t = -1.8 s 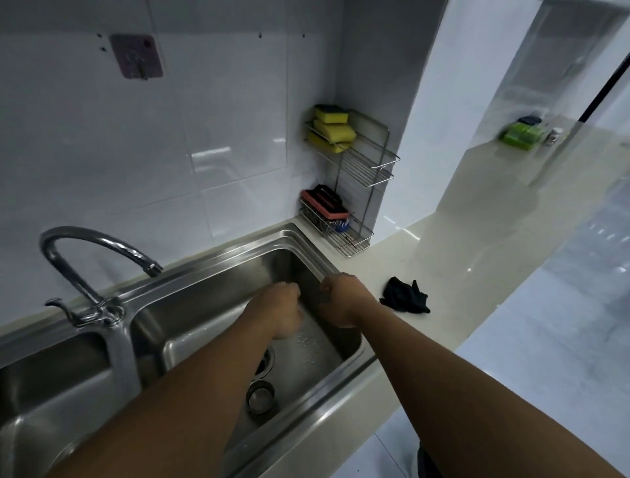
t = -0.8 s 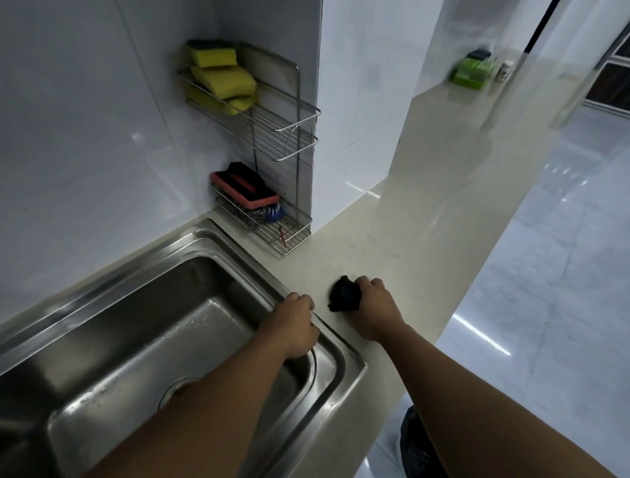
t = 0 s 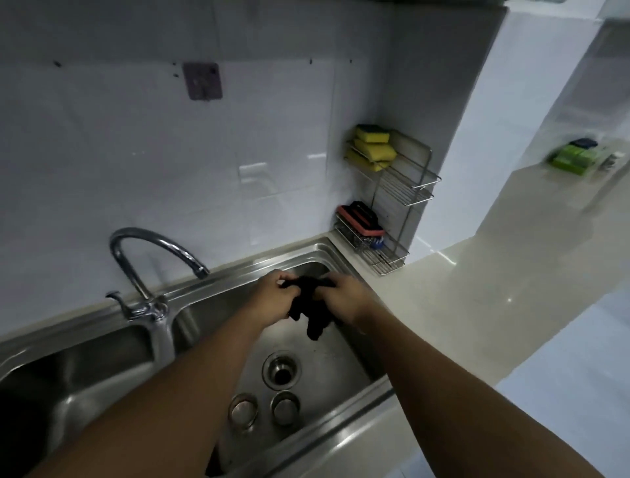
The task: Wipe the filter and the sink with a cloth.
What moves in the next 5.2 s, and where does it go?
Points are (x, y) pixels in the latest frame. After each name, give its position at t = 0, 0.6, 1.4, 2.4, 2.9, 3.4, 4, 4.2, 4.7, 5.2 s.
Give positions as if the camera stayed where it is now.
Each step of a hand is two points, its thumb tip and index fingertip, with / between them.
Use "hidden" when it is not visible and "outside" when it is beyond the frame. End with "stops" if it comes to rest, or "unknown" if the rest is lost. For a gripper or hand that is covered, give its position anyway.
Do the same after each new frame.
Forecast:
black cloth: (310, 304) (240, 313) (254, 322) (297, 337) (286, 340) (279, 350) (287, 358) (287, 363) (294, 375) (284, 342)
metal sink strainer cup: (285, 407) (285, 407) (285, 407) (285, 407) (285, 407) (285, 407) (285, 407) (285, 405) (287, 412) (263, 358)
left hand: (295, 288)/(297, 281) (227, 284)/(226, 283) (247, 288)/(243, 266) (259, 308)/(259, 326) (281, 355)/(276, 355) (285, 376)/(269, 364) (277, 404)/(270, 385) (274, 404)/(266, 391) (268, 410)/(266, 402) (252, 357)/(247, 356)
right hand: (316, 294)/(313, 294) (263, 311)/(262, 305) (255, 323)/(257, 308) (292, 321)/(291, 322) (282, 331)/(281, 325) (272, 333)/(275, 332) (285, 343)/(286, 342) (285, 348)/(287, 347) (291, 362)/(292, 360) (281, 322)/(285, 318)

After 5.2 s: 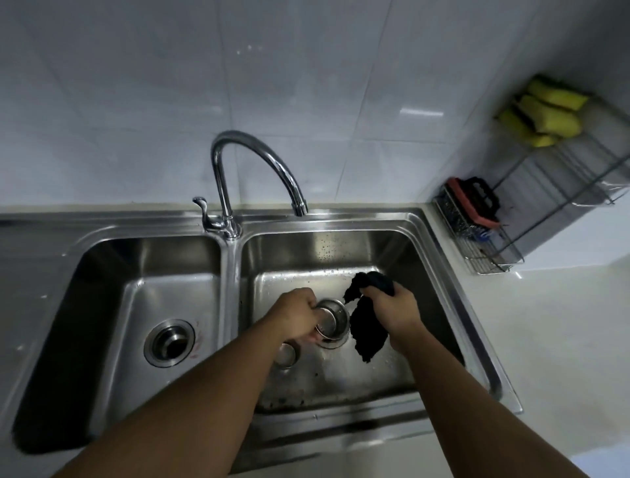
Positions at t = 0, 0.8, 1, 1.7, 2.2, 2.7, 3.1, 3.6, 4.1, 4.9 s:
black cloth: (368, 317) (363, 277) (363, 298) (361, 284) (370, 278) (337, 272) (355, 269) (355, 298) (362, 282) (390, 302)
metal sink strainer cup: (331, 318) (348, 285) (344, 268) (357, 254) (343, 267) (342, 300) (349, 288) (359, 274) (368, 260) (336, 320)
left hand: (320, 313)/(316, 311) (353, 274)/(352, 267) (350, 228)/(360, 249) (362, 228)/(366, 232) (356, 234)/(350, 247) (363, 299)/(341, 269) (369, 307)/(348, 235) (361, 309)/(364, 221) (379, 290)/(376, 244) (350, 341)/(335, 308)
right hand: (362, 290)/(366, 287) (359, 276)/(355, 278) (352, 269)/(353, 268) (363, 267)/(358, 277) (391, 256)/(379, 255) (343, 261)/(336, 263) (352, 255)/(343, 267) (354, 256)/(337, 263) (378, 252)/(367, 258) (409, 266)/(401, 268)

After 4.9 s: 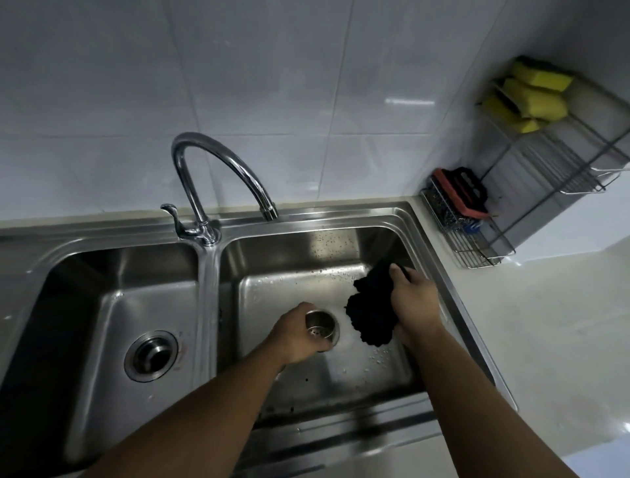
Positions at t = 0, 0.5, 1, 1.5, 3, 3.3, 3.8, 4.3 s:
black cloth: (374, 306) (339, 318) (351, 323) (354, 330) (312, 363) (342, 333) (325, 355) (326, 326)
metal sink strainer cup: (319, 326) (323, 357) (323, 371) (316, 370) stops
metal sink strainer cup: (272, 361) (272, 361) (272, 361) (281, 356) (309, 299) (302, 297) (297, 303) (292, 309)
left hand: (334, 348)/(320, 313) (325, 372)/(321, 334) (309, 379)/(319, 343) (280, 368)/(280, 343) (337, 345)/(323, 265) (319, 335)/(308, 266) (310, 329)/(305, 287) (313, 337)/(288, 289)
right hand: (393, 266)/(384, 269) (353, 284)/(348, 284) (369, 291)/(361, 291) (369, 296)/(364, 296) (303, 262)/(296, 288) (333, 253)/(335, 276) (293, 291)/(286, 323) (324, 275)/(315, 289)

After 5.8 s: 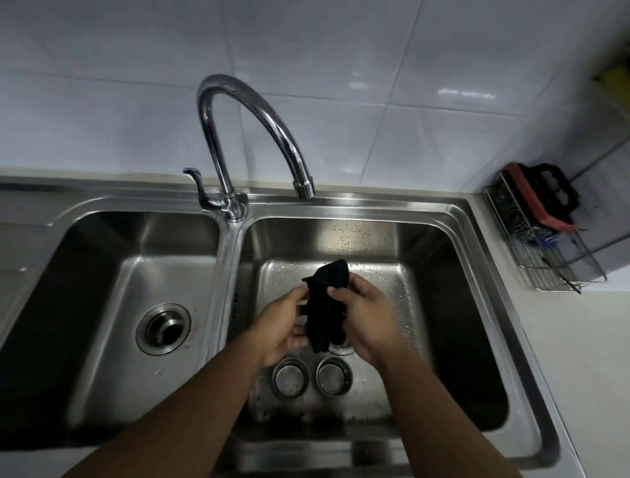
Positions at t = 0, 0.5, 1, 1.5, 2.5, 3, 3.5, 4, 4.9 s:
black cloth: (326, 305) (302, 304) (292, 301) (273, 298) (277, 312) (279, 276) (272, 304) (318, 271) (391, 331)
left hand: (307, 287)/(322, 296) (300, 298)/(305, 301) (243, 292)/(234, 251) (239, 293)/(228, 257) (239, 292)/(226, 254) (240, 293)/(231, 257) (243, 296)/(234, 257) stops
right hand: (332, 294)/(324, 283) (308, 311)/(298, 294) (297, 299)/(289, 296) (265, 310)/(272, 296) (262, 335)/(265, 306) (278, 294)/(279, 272) (263, 326)/(264, 300) (326, 289)/(313, 267) (392, 362)/(391, 321)

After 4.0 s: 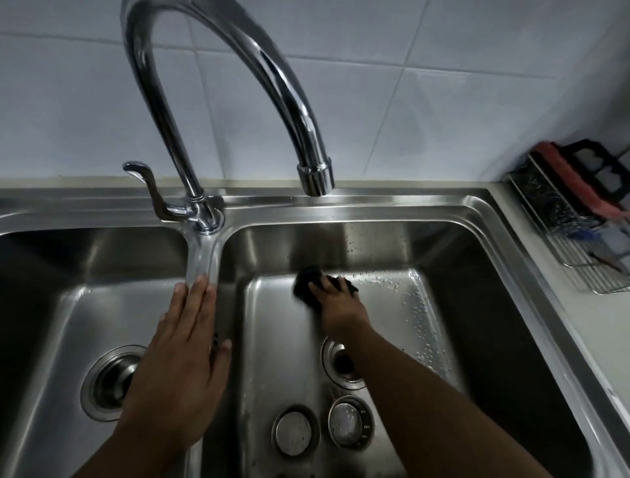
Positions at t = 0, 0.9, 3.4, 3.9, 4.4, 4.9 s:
black cloth: (317, 286) (411, 353) (300, 305) (280, 358) (254, 428) (234, 311)
left hand: (228, 341)/(213, 287) (228, 342)/(210, 287) (233, 333)/(202, 279) (226, 325)/(195, 275) (232, 331)/(202, 279) (227, 316)/(203, 274)
right hand: (329, 308)/(311, 281) (417, 392)/(410, 340) (302, 328)/(300, 302) unknown

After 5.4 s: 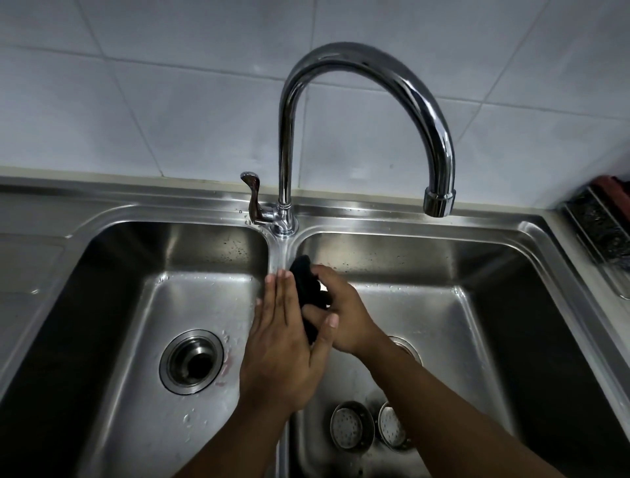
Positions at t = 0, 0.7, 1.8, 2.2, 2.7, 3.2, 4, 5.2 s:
black cloth: (309, 288) (376, 225) (539, 272) (553, 296) (550, 295) (572, 338) (619, 452) (293, 383)
left hand: (326, 317)/(286, 273) (330, 318)/(290, 273) (324, 327)/(290, 283) (323, 322)/(291, 278) (322, 327)/(294, 282) (323, 337)/(301, 287) (321, 354)/(298, 299) (295, 323)/(294, 295)
right hand: (305, 305)/(305, 273) (368, 262)/(366, 219) (538, 292)/(539, 269) (548, 319)/(551, 286) (548, 322)/(550, 286) (568, 367)/(573, 325) outside/(624, 460) (283, 409)/(280, 371)

